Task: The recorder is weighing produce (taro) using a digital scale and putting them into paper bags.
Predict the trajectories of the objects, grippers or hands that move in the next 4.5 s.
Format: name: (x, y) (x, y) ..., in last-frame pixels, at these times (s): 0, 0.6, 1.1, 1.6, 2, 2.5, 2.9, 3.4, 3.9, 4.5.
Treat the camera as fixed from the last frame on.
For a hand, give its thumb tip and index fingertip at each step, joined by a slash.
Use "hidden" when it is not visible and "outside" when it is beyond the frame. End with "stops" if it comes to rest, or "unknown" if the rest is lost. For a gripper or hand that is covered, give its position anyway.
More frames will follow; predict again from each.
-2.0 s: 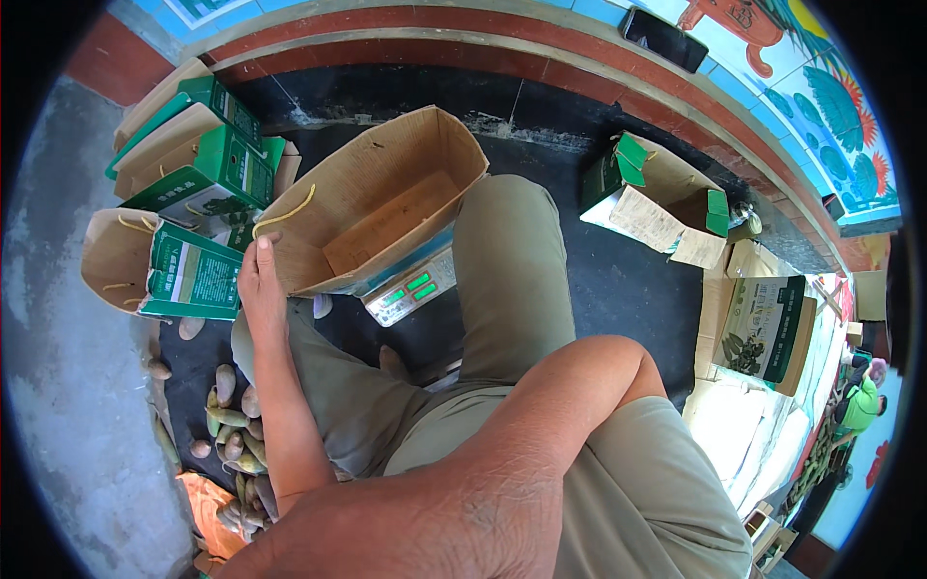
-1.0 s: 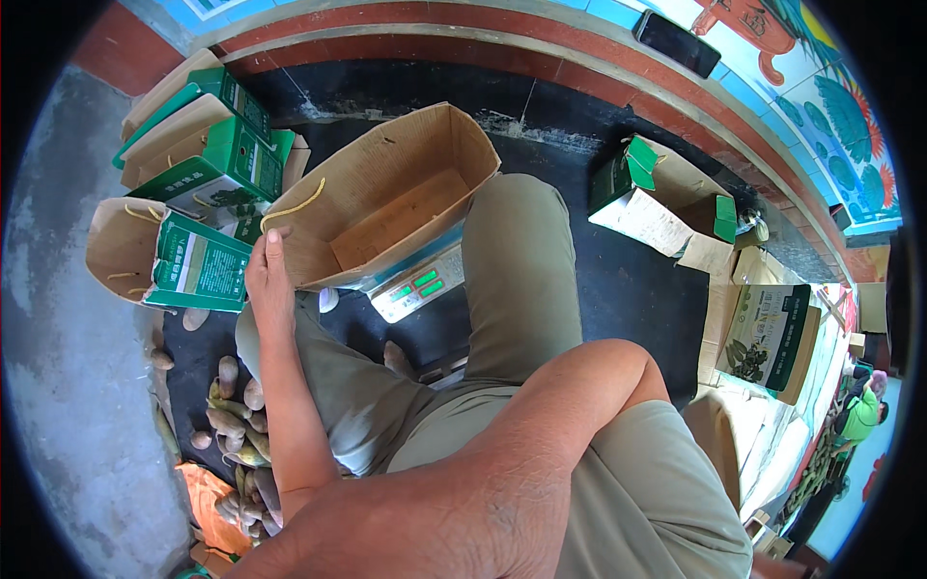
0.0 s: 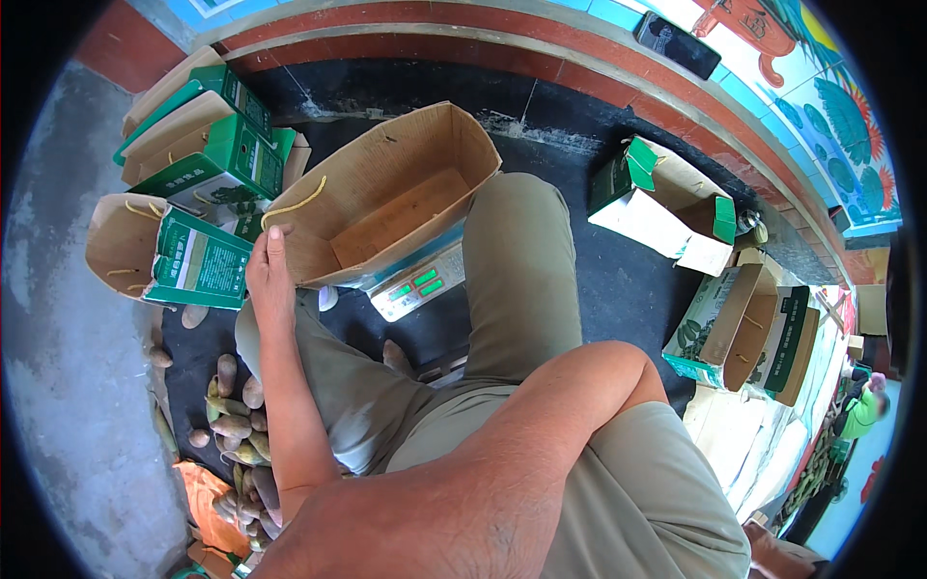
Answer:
open cardboard bag with yellow rope handle: (384, 200) (382, 200) (379, 201) (378, 202) (379, 202) (378, 203) (375, 207) (364, 212) stops
left hand: (276, 228)/(290, 228) (276, 228)/(291, 228) (279, 227)/(293, 229) (282, 228)/(294, 231) (283, 227)/(295, 229) (284, 227)/(296, 230) (285, 233)/(298, 233) (243, 284)/(265, 266) (251, 380)/(262, 372) (346, 418)/(345, 419)
right hand: outside outside outside outside outside outside outside outside (447, 402)/(455, 393) (456, 209)/(472, 224)

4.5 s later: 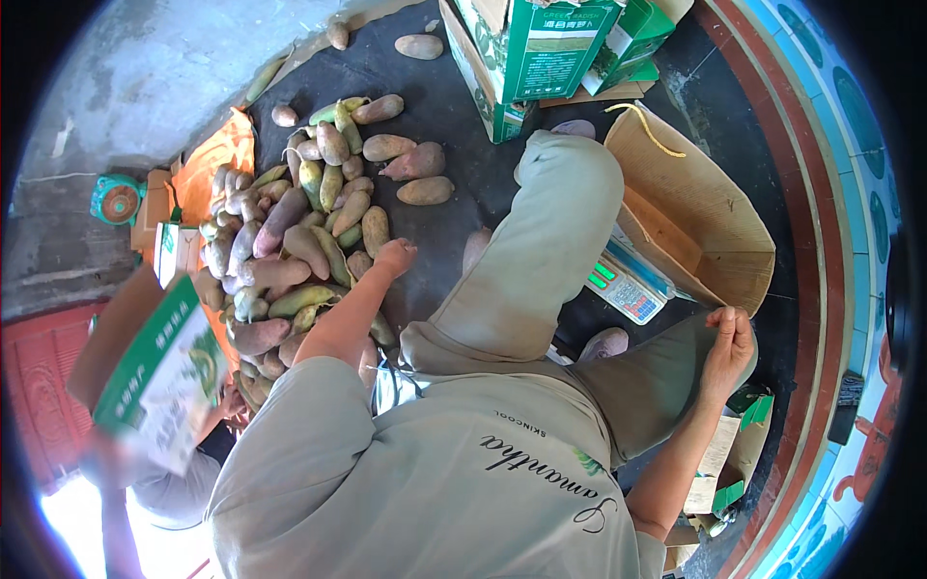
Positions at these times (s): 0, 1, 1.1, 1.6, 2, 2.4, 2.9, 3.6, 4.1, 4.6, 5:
oval brown taro: (424, 191) (424, 191) (424, 191) (424, 191) (417, 191) (413, 216) (414, 216) (527, 64) (643, 186) (646, 200) (648, 208)
left hand: (418, 250)/(413, 249) (448, 263)/(440, 255) (463, 261)/(454, 246) (504, 252)/(487, 225) (456, 205)/(453, 184) (445, 218)/(446, 205) (423, 231)/(411, 209) (536, 72)/(490, 32) (671, 212)/(661, 162) (654, 230)/(650, 216) (595, 138)/(601, 126)
right hand: (731, 309)/(718, 323) (717, 295)/(725, 281) (708, 294)/(717, 278) (679, 291)/(691, 271) (676, 290)/(687, 270) (672, 291)/(683, 268) (663, 281)/(674, 265) (666, 270)/(667, 266) stops

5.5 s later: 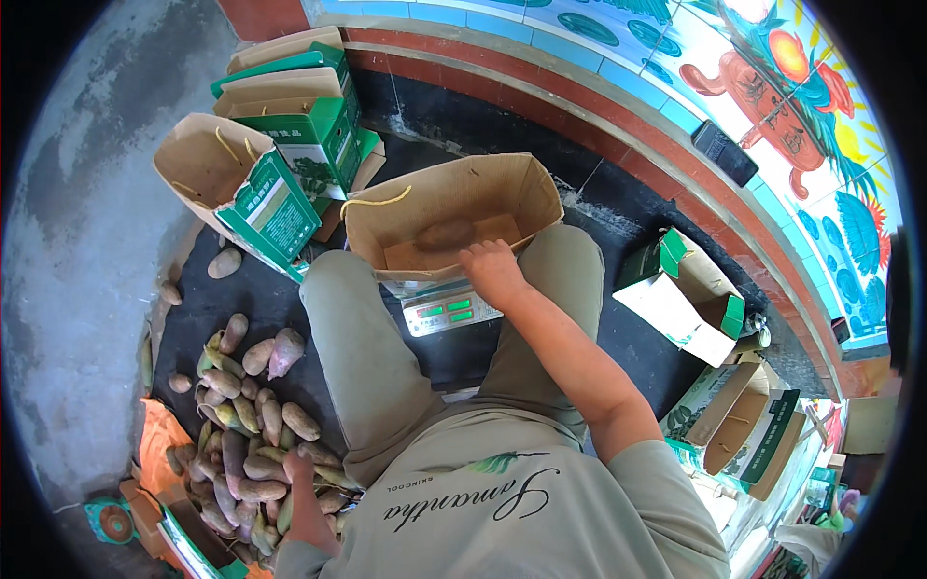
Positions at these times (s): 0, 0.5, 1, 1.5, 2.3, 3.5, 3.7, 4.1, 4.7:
green tapered taro: hidden hidden hidden hidden (227, 351) (444, 249) (424, 269) stops
left hand: (307, 454)/(300, 454) (328, 499)/(317, 493) (315, 499)/(311, 502) (317, 492)/(312, 493) (177, 385)/(196, 396) (411, 214)/(429, 221) (390, 221)/(400, 215) (258, 371)/(260, 369) (344, 496)/(333, 488)

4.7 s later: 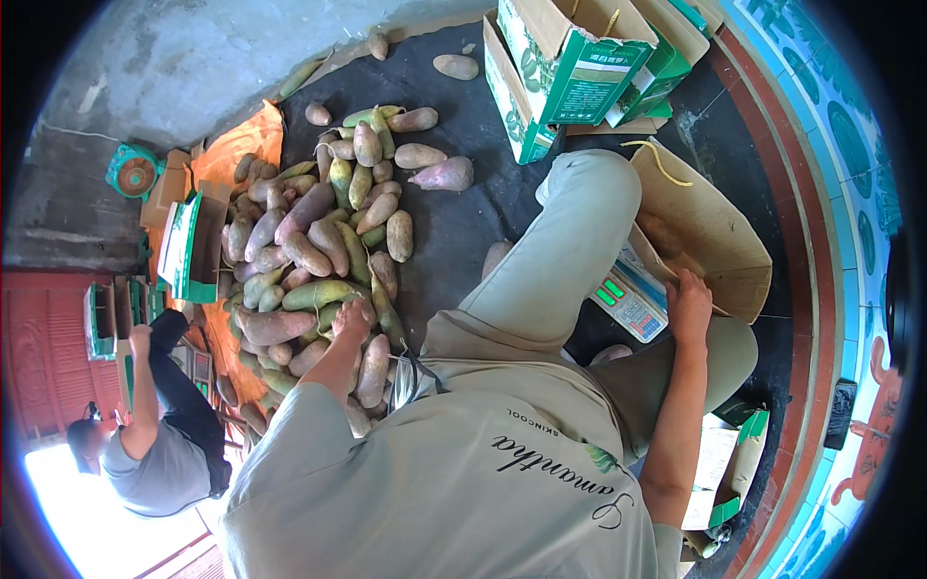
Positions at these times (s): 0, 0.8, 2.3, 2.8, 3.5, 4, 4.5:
elongated brown taro: hidden hidden (417, 204) (639, 151) (662, 257) stops
left hand: (368, 320)/(366, 305) (369, 314)/(368, 306) (410, 220)/(394, 209) (642, 160)/(632, 128) (567, 131)/(572, 108) (390, 282)/(386, 272) (377, 344)/(364, 334)
right hand: (672, 288)/(682, 280) (671, 289)/(682, 282) (661, 288)/(669, 280) (661, 283)/(664, 279) (663, 284)/(667, 264) (665, 290)/(675, 276) (673, 287)/(683, 281)

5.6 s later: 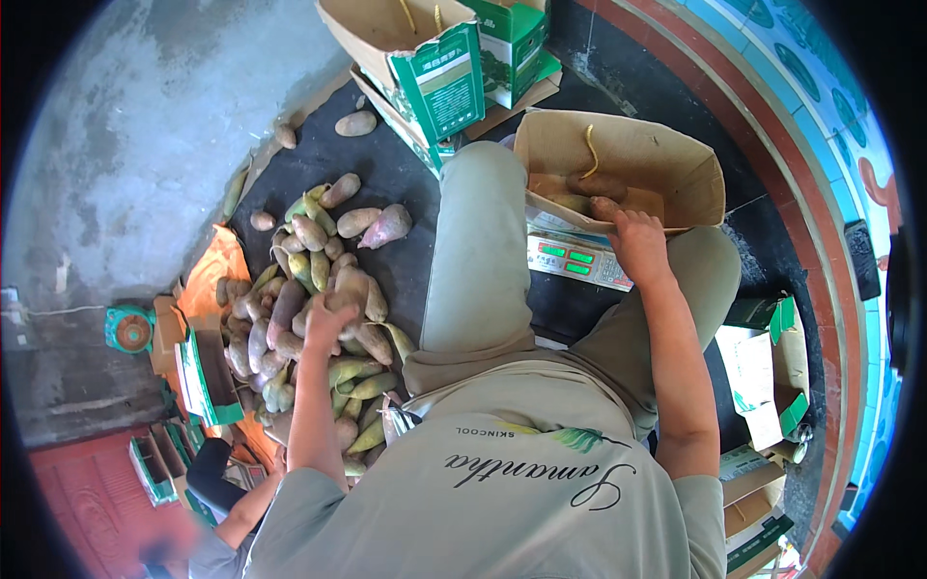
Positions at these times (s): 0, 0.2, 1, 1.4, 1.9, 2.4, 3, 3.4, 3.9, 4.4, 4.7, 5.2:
plump brown taro: (348, 291) (350, 193) (574, 176) stops
large pinkish-brown taro: (394, 427) (394, 427) (394, 427) (394, 427) (394, 427) (403, 434) (377, 351) (354, 138) (634, 174) (644, 189) stops
left hand: (358, 313)/(333, 294) (368, 221)/(341, 183) (532, 141)/(533, 105) (369, 277)/(363, 267) (404, 399)/(392, 393) (419, 419)/(407, 404) (375, 345)/(356, 326) (337, 157)/(283, 149) (613, 149)/(590, 144) (465, 134)/(471, 122) (356, 247)/(358, 244) (396, 354)/(394, 352)
right hand: (617, 238)/(612, 209) (615, 238)/(610, 209) (615, 239)/(609, 212) (621, 237)/(619, 216) (628, 233)/(629, 215) (628, 234)/(631, 216) (615, 240)/(615, 220) (611, 237)/(605, 216) (615, 242)/(616, 222) (621, 241)/(616, 214) (623, 239)/(615, 212) (627, 237)/(630, 220)

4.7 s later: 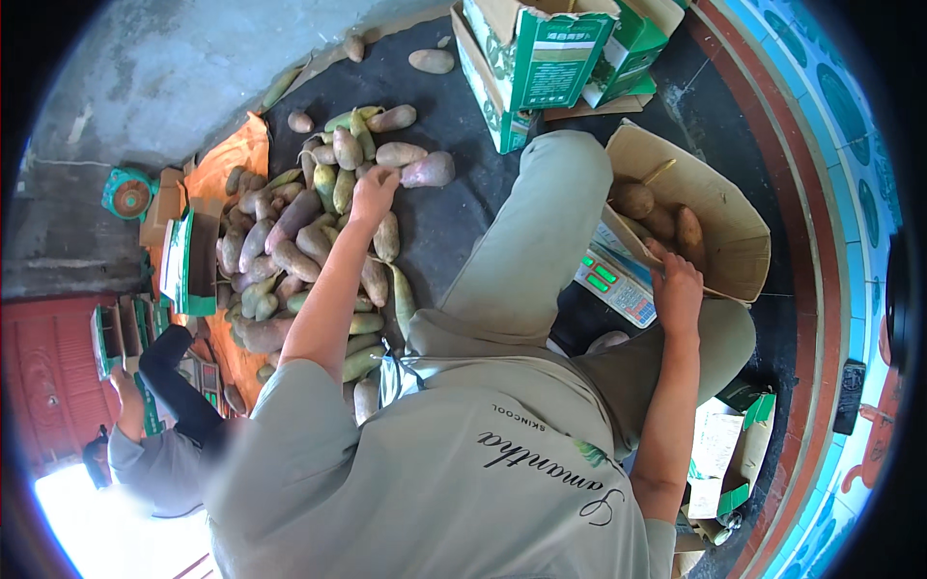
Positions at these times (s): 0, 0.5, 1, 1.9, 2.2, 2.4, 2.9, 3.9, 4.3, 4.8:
left hand: (400, 178)/(401, 175) (393, 296)/(390, 293) (405, 299)/(399, 284) (414, 294)/(407, 277) (416, 286)/(410, 270) (414, 283)/(409, 269) (393, 280)/(392, 272) (377, 284)/(378, 282) (378, 289)/(380, 288) (380, 293)/(389, 283)
right hand: (660, 276)/(664, 249) (664, 276)/(673, 262) (666, 275)/(675, 267) (644, 276)/(661, 260) (642, 271)/(659, 254) (639, 270)/(658, 256) (637, 268)/(654, 252) (635, 262)/(645, 259) stops

